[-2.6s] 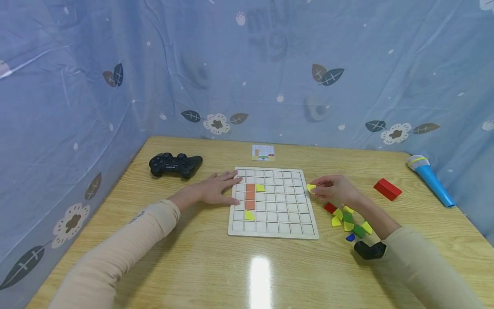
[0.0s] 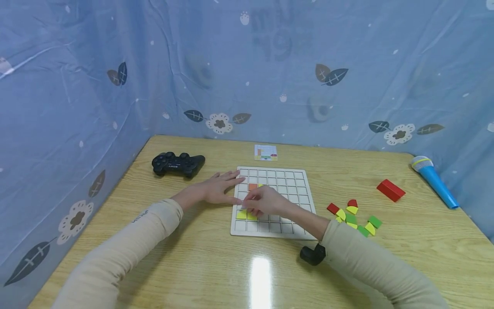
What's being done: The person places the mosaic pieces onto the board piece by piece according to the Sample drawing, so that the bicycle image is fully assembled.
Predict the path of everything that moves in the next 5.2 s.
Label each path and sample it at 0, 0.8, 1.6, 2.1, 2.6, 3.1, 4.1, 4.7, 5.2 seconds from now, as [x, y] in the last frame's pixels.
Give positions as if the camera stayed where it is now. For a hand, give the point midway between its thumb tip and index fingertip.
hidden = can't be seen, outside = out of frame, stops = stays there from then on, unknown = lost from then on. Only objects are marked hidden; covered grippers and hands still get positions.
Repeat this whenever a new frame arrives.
yellow quarter-circle mosaic piece: [339, 220] [339, 220] [339, 220] [339, 220] [339, 220] [330, 222] [327, 222] [322, 208] [293, 212]
right hand: [244, 206] [241, 203] [311, 187] [338, 200] [343, 209] [332, 218] [325, 222] [320, 212] [296, 215]

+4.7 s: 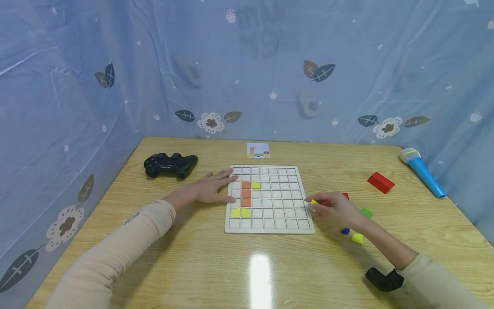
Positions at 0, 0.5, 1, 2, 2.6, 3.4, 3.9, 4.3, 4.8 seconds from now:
yellow quarter-circle mosaic piece: [313, 203] [286, 208] [260, 216] [236, 222] stops
right hand: [311, 207] [288, 211] [262, 218] [238, 221] [234, 218] [264, 216] [312, 199] [342, 208] [358, 230]

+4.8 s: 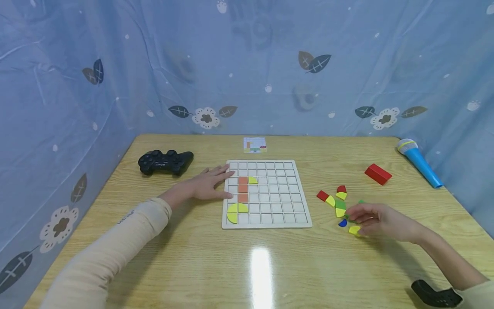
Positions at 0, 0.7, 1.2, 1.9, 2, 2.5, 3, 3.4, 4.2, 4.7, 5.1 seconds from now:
yellow quarter-circle mosaic piece: [354, 230] [354, 225] [339, 214] [294, 211] [288, 212] [261, 214] [248, 217] [245, 218] stops
right hand: [355, 224] [351, 226] [342, 211] [298, 210] [291, 211] [264, 214] [250, 216] [246, 216] [244, 215] [264, 209] [291, 195]

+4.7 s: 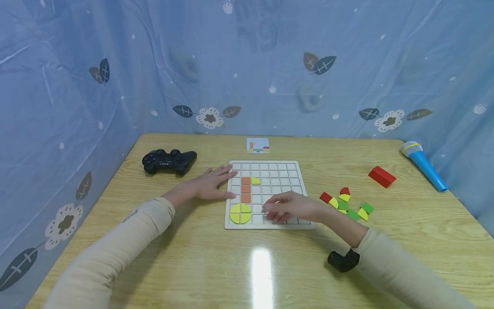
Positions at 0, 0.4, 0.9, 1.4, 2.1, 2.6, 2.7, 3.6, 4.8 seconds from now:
green square mosaic piece: [367, 208] [367, 208] [367, 208] [367, 208] [367, 206] [373, 201] [373, 199] [327, 195] [269, 206]
right hand: [267, 210] [294, 196] [331, 186] [363, 188] [368, 204] [371, 202] [371, 200] [330, 193] [273, 205]

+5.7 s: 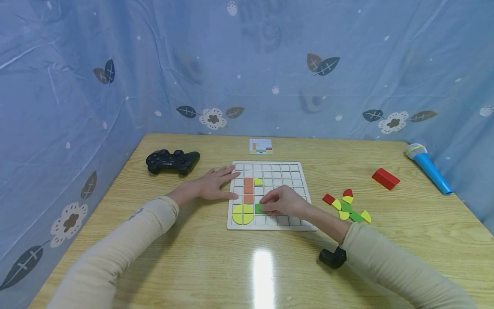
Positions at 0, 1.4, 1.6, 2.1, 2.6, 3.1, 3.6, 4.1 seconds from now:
green square mosaic piece: [356, 217] [356, 217] [356, 217] [356, 217] [356, 215] [357, 211] [357, 210] [359, 204]
right hand: [261, 208] [329, 184] [342, 185] [356, 202] [355, 214] [356, 209] [355, 210] [357, 206]

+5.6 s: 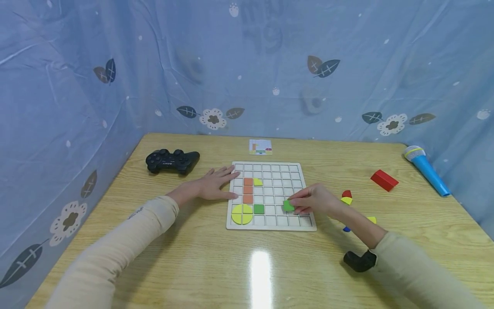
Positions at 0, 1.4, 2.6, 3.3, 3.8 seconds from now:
green square mosaic piece: [289, 206] [270, 209] stops
right hand: [292, 203] [280, 202] [341, 195] [343, 207] [345, 207]

